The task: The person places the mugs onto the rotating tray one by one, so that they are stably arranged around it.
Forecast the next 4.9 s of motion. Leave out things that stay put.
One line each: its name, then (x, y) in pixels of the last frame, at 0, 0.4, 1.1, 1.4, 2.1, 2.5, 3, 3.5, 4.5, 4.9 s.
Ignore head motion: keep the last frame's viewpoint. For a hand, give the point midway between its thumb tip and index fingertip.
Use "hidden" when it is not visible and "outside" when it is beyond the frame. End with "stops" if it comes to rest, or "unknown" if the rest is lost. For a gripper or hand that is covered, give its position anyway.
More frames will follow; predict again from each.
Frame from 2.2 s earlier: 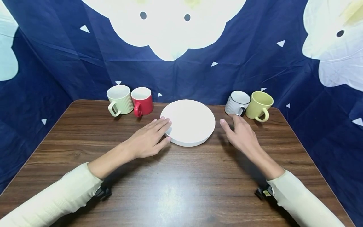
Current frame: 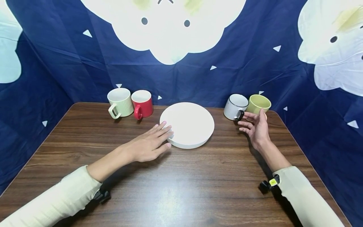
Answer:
white mug with black rim and handle: (236, 107) (236, 107) (236, 106) (235, 107) (231, 109) (229, 107) (228, 106) (225, 106) (212, 111) (207, 115)
right hand: (249, 111) (243, 112) (232, 110) (231, 112) (226, 114) (225, 114) (224, 113) (223, 114) (213, 120) (210, 124)

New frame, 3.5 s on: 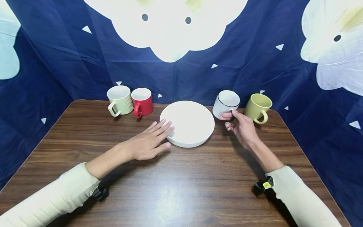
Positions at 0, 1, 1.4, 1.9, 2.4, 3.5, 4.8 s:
white mug with black rim and handle: (226, 105) (213, 110) (207, 114) (202, 119) (200, 121) (198, 122) (193, 125)
right hand: (224, 113) (214, 119) (210, 123) (206, 127) stops

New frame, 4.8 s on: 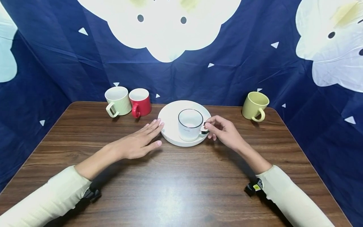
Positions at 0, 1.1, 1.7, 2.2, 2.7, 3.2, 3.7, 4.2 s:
white mug with black rim and handle: (191, 124) (185, 126) (185, 127) (181, 127) stops
right hand: (200, 126) (199, 126) (202, 125) (211, 124) (217, 124) (212, 127) (214, 129) (217, 129)

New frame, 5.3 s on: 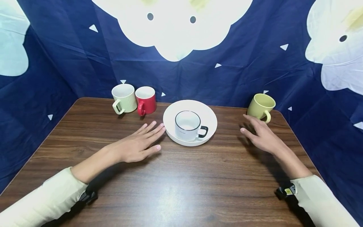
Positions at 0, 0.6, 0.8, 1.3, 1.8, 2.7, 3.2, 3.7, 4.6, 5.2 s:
yellow-green mug: (261, 107) (261, 107) (261, 107) (261, 107) (261, 107) (261, 108) (261, 108) (261, 108) (260, 108) (253, 110)
right hand: (238, 122) (246, 121) (248, 121) (257, 119) (265, 118) (260, 115) (259, 115) (259, 115) (261, 115) (256, 118)

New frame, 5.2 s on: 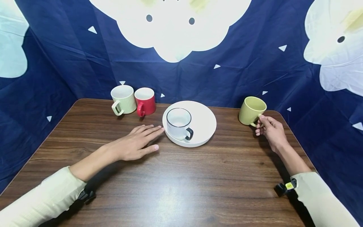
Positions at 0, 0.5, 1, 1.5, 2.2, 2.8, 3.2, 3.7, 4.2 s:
yellow-green mug: (252, 111) (247, 113) (242, 114) (239, 114) (236, 113) (233, 111) (230, 111) (224, 112) (218, 113)
right hand: (255, 119) (250, 121) (246, 124) (243, 124) (237, 125) (235, 123) (233, 123) (228, 124) (222, 124)

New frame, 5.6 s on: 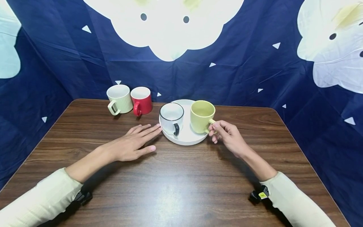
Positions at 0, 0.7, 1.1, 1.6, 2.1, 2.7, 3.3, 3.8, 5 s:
yellow-green mug: (202, 117) (198, 118) (198, 118) (198, 117) (198, 116) (197, 119) (196, 120) (195, 121) (193, 124)
right hand: (207, 128) (203, 128) (204, 126) (204, 126) (207, 122) (207, 119) (206, 118) (205, 118) (202, 122)

